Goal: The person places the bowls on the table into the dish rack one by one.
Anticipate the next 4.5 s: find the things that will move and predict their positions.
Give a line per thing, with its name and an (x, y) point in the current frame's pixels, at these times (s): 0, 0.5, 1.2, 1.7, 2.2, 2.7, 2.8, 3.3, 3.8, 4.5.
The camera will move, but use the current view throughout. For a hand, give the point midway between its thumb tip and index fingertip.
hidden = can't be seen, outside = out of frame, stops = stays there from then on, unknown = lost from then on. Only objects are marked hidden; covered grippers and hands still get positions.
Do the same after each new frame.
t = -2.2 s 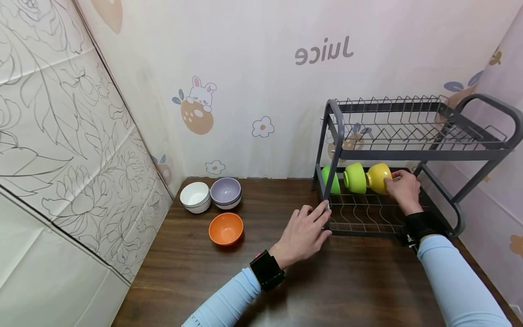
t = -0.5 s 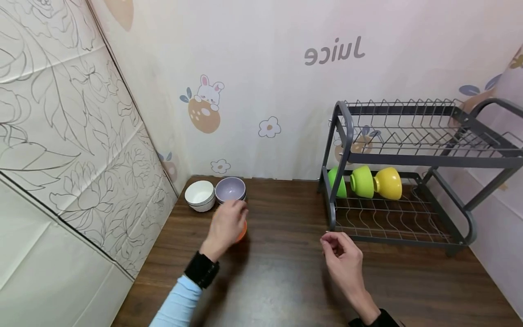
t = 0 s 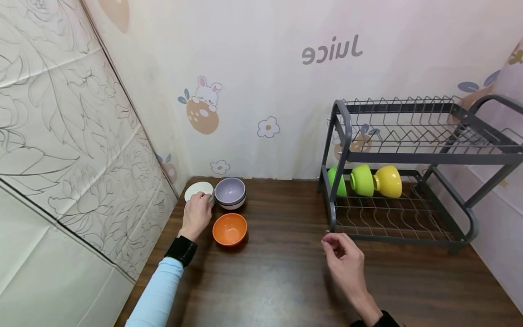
white ribbed bowl: (198, 192) (200, 192) (200, 192) (199, 189) (201, 186) (217, 189) (219, 189) (229, 190) (243, 196) (269, 204)
left hand: (218, 202) (213, 203) (210, 204) (206, 201) (207, 198) (221, 201) (224, 201) (234, 204) (249, 210) (270, 220)

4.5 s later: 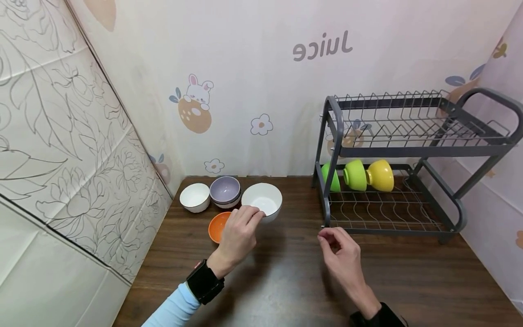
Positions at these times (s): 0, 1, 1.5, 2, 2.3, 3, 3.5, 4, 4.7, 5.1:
white ribbed bowl: (262, 202) (295, 216) (299, 216) (313, 215) (327, 212) (376, 195) (406, 178) (419, 173) (408, 175) (405, 174)
left hand: (265, 218) (299, 234) (302, 235) (312, 231) (312, 227) (312, 231) (316, 230) (330, 226) (334, 223) (335, 220)
right hand: (328, 237) (314, 234) (320, 237) (335, 235) (352, 231) (407, 214) (434, 190) (444, 178) (429, 176) (429, 176)

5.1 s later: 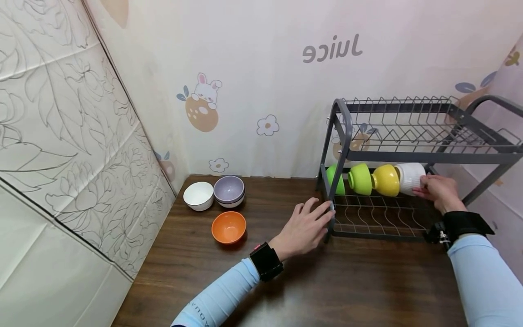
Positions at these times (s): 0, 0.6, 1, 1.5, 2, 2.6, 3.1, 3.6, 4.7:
left hand: (340, 224) (340, 223) (339, 224) (339, 225) (336, 220) (310, 236) (308, 245) (255, 204) (238, 203)

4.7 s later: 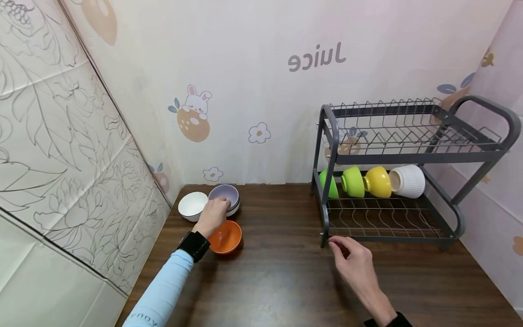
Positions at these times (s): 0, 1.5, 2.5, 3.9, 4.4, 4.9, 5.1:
purple bowl: (224, 196) (228, 192) (245, 194) (286, 205) (301, 211) (309, 212) (317, 211)
left hand: (233, 211) (233, 204) (248, 209) (290, 225) (306, 232) (314, 232) (322, 232)
right hand: (339, 244) (338, 245) (336, 245) (311, 231) (317, 234) (326, 234) (336, 235)

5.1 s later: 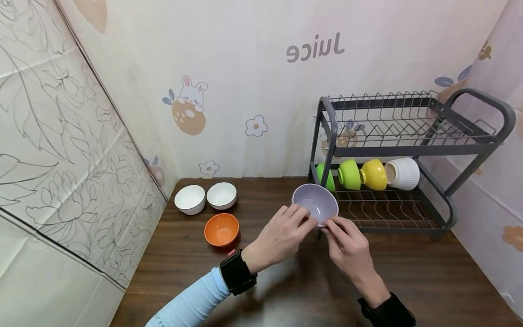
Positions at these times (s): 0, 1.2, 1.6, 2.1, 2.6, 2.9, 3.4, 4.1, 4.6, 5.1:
purple bowl: (315, 204) (347, 195) (338, 200) (336, 201) stops
left hand: (319, 225) (326, 221) (325, 220) (322, 220) (320, 222) (321, 223) (319, 222) (304, 236) (289, 241) (211, 203)
right hand: (333, 228) (370, 201) (360, 199) (358, 198) (354, 197) (353, 199) (352, 199) (337, 224) (324, 240) (325, 238)

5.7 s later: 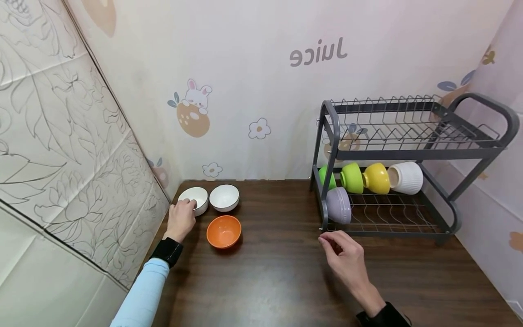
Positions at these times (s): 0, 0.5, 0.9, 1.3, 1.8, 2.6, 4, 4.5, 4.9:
white textured bowl: (194, 200) (194, 200) (194, 200) (192, 192) (207, 187) (255, 196) (297, 214) (309, 215) (343, 204)
left hand: (199, 211) (199, 212) (200, 210) (199, 204) (212, 202) (253, 215) (300, 234) (314, 234) (315, 227)
right hand: (330, 241) (330, 240) (329, 239) (326, 237) (326, 238) (320, 240) (314, 237) (325, 239) (369, 225)

